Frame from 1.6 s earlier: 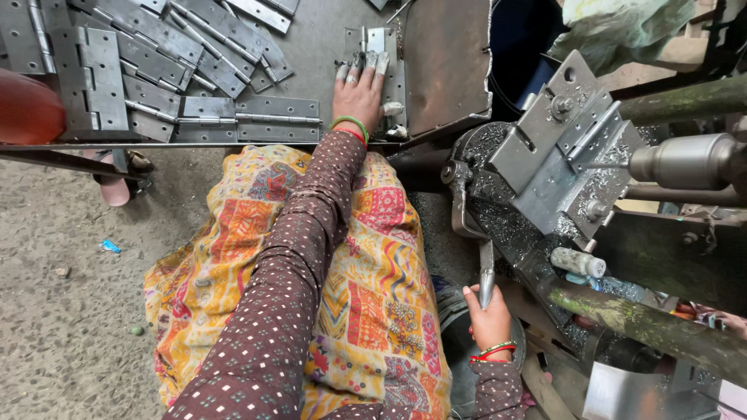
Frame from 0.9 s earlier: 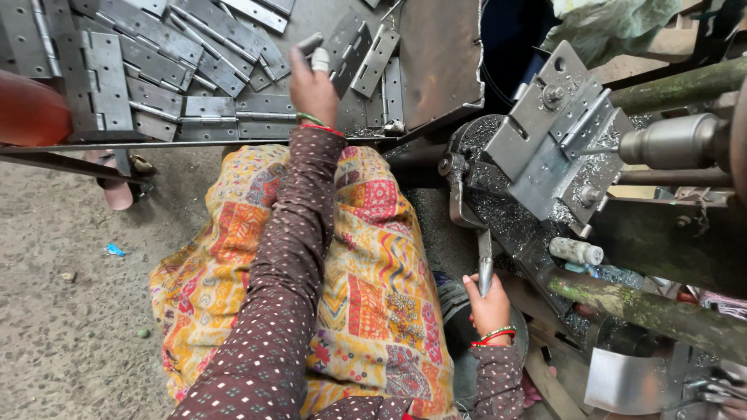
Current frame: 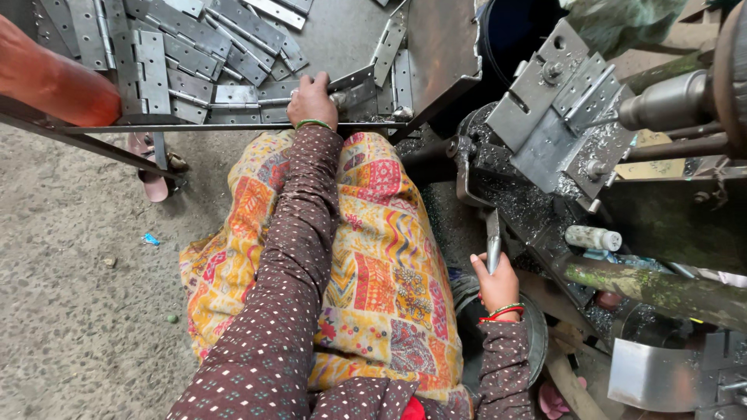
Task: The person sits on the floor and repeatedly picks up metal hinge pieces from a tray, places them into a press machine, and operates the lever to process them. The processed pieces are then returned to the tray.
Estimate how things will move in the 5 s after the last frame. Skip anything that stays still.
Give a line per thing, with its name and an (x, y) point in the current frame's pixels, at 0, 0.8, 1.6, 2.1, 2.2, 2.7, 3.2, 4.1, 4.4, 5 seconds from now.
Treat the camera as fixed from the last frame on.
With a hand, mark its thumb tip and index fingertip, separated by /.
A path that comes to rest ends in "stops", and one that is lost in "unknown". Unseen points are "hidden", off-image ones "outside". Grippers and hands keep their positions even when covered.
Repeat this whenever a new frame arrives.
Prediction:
metal press lever handle: (493, 245) (493, 246) (470, 244) (473, 235) (473, 232) (470, 242) (463, 247) (500, 246) stops
steel hinge: (350, 89) (526, 139) (563, 159) (562, 144) (570, 132) (577, 133) (582, 125) (563, 184) (561, 198) (549, 151)
left hand: (322, 94)/(324, 84) (455, 155)/(482, 137) (518, 179)/(525, 163) (521, 172)/(529, 154) (526, 160)/(532, 145) (530, 163)/(529, 155) (530, 154)/(531, 147) (512, 202)/(524, 182) (551, 203)/(549, 190) (532, 167)/(510, 120)
right hand: (473, 257)/(481, 262) (475, 258)/(495, 264) (454, 260)/(466, 263) (458, 259)/(478, 263) (456, 255)/(472, 258) (453, 264)/(473, 271) (448, 262)/(463, 264) (502, 259)/(523, 255) (496, 265)/(516, 259) (492, 264)/(509, 260)

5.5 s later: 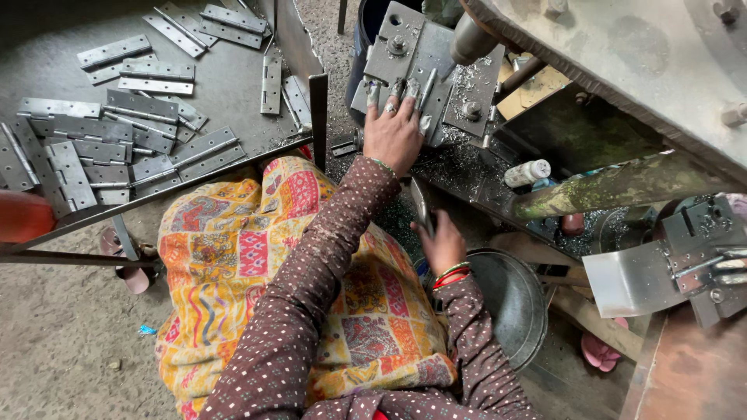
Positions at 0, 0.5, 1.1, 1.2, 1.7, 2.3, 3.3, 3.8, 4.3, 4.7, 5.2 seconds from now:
metal press lever handle: (420, 207) (415, 213) (414, 216) (420, 207) (412, 217) (410, 223) (423, 203) (434, 204) (426, 206) stops
steel hinge: (425, 96) (423, 96) (425, 83) (431, 72) (429, 71) (434, 71) (426, 44) stops
steel hinge: (141, 108) (141, 108) (141, 108) (141, 108) (141, 108) (141, 108) (141, 108) (125, 108) (164, 116) (191, 133) (203, 127)
left hand: (416, 127)/(414, 104) (410, 128)/(409, 106) (411, 114)/(410, 97) (413, 113)/(413, 104) (418, 104)/(417, 90) (411, 114)/(412, 101) (253, 130)/(238, 106) (181, 101)/(131, 94) (136, 121)/(127, 113) (181, 127)/(152, 117) (181, 121)/(176, 111)
right hand: (414, 226)/(435, 217) (409, 234)/(425, 227) (407, 237)/(427, 228) (413, 233)/(432, 231) (404, 233)/(419, 231) (401, 239)/(416, 235) (410, 228)/(427, 220) (422, 226)/(434, 223) (414, 227)/(425, 224) stops

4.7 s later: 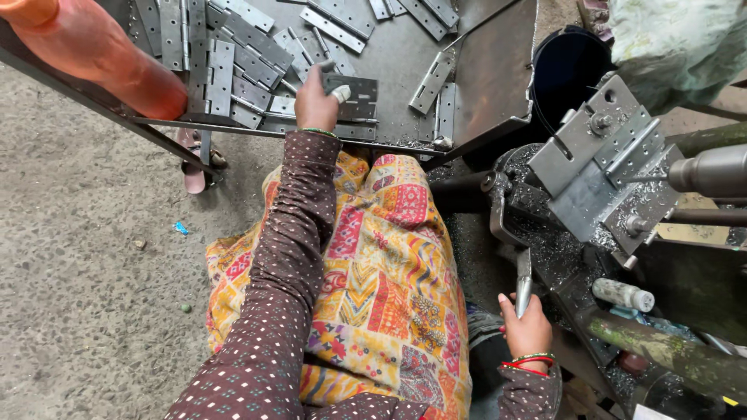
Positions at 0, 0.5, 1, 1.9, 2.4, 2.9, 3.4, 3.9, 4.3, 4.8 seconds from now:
metal press lever handle: (523, 285) (523, 287) (518, 273) (513, 272) (517, 274) (517, 275) (515, 274) (491, 274) (482, 278) (501, 270)
steel hinge: (350, 98) (368, 100) (374, 115) (593, 208) (578, 200) (619, 209) (590, 202) (597, 191) (595, 199) (602, 177)
left hand: (347, 89)/(328, 66) (354, 86)/(357, 74) (360, 119)/(370, 106) (550, 237)/(561, 213) (540, 223)/(536, 207) (570, 237)/(592, 224) (558, 229)/(569, 199) (557, 216)/(561, 196) (549, 223)/(556, 205) (560, 199)/(565, 186)
right hand: (501, 297)/(512, 298) (500, 297)/(511, 299) (499, 289)/(513, 293) (490, 289)/(515, 294) (495, 289)/(520, 297) (498, 289)/(518, 297) (495, 291)/(517, 296) (475, 285)/(491, 290) (467, 289)/(488, 289) (484, 290)/(502, 295)

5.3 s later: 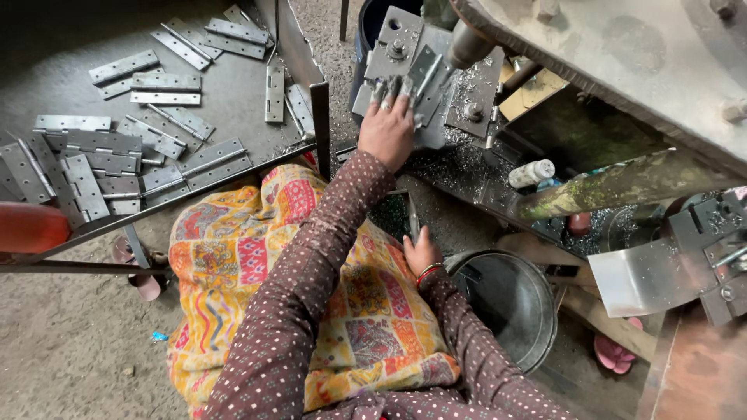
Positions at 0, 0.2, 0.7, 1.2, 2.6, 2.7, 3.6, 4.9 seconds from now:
metal press lever handle: (412, 222) (423, 208) (414, 224) (421, 207) (425, 195) (429, 196) (428, 197) (406, 216)
steel hinge: (427, 84) (429, 81) (431, 70) (435, 53) (430, 69) (429, 90) (404, 94) (417, 96)
left hand: (407, 125)/(405, 105) (410, 126)/(410, 120) (417, 112)/(413, 106) (419, 85)/(419, 79) (414, 106)/(409, 107) (411, 140)/(407, 133) (408, 115)/(399, 85) (409, 117)/(405, 103)
right hand: (405, 235)/(424, 226) (415, 233)/(436, 230) (404, 234)/(421, 229) (412, 231)/(434, 229) (431, 209)/(450, 194) (431, 206)/(450, 191) (430, 212)/(443, 200) (401, 228)/(417, 219)

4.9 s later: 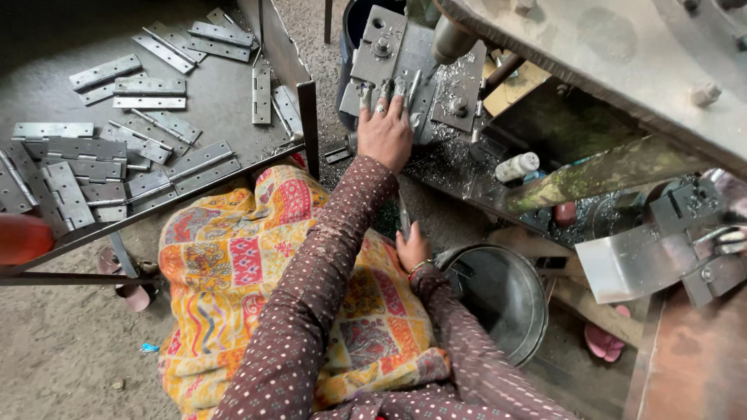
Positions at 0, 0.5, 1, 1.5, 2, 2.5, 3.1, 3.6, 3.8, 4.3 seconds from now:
metal press lever handle: (404, 217) (415, 210) (418, 212) (409, 221) (414, 216) (430, 208) (432, 207) (432, 204) (428, 196) (425, 200)
steel hinge: (412, 98) (417, 78) (418, 78) (423, 71) (434, 47) stops
steel hinge: (138, 142) (138, 142) (138, 142) (138, 142) (138, 142) (138, 142) (146, 137) (156, 129) (182, 111) (419, 103)
left hand: (405, 118)/(400, 105) (407, 111)/(404, 97) (408, 116)/(405, 104) (408, 116)/(408, 108) (415, 102)/(415, 97) (257, 141)/(240, 122) (186, 144)/(145, 120) (164, 139)/(153, 137) (168, 137)/(149, 121) (422, 154)/(430, 137)
right hand: (399, 229)/(415, 220) (409, 230)/(420, 228) (410, 233)/(426, 230) (401, 236)/(414, 233) (405, 233)/(417, 231) (420, 229)/(431, 227) (420, 228)/(428, 227) (420, 224)/(427, 222) (417, 215)/(429, 213) (416, 221)/(435, 216)

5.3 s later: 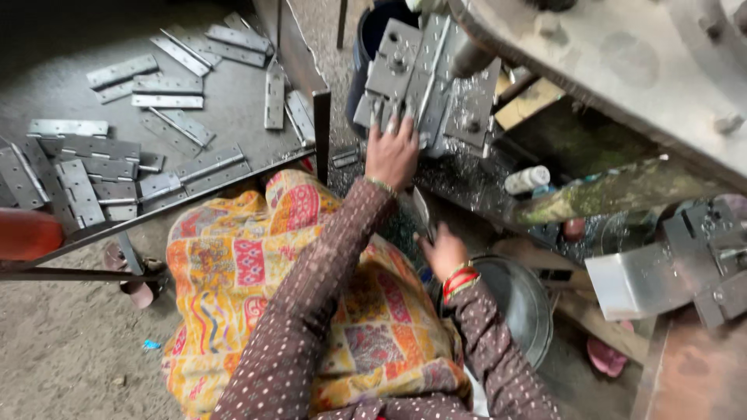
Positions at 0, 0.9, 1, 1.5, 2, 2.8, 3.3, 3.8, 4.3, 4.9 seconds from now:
metal press lever handle: (421, 212) (411, 225) (415, 225) (410, 224) (423, 211) (428, 210) (422, 214) (414, 228) (406, 226) (417, 219)
steel hinge: (425, 103) (434, 75) (435, 76) (437, 57) (421, 134) (411, 114) (425, 110) (430, 111) (421, 99) (435, 69)
left hand: (409, 144)/(411, 131) (419, 119)/(420, 105) (416, 123)/(419, 112) (414, 101)/(417, 95) (412, 174)/(410, 155) (409, 126)/(406, 105) (416, 149)/(413, 128) (418, 147)/(411, 130) (408, 138)/(407, 124) (424, 120)/(420, 110)
right hand: (416, 243)/(438, 238) (401, 239)/(416, 235) (405, 239)/(419, 235) (399, 237)/(413, 236) (431, 223)/(445, 214) (431, 225)/(444, 218) (422, 228)/(439, 220) (407, 243)/(424, 236) (395, 244)/(411, 237) (403, 240)/(416, 238)

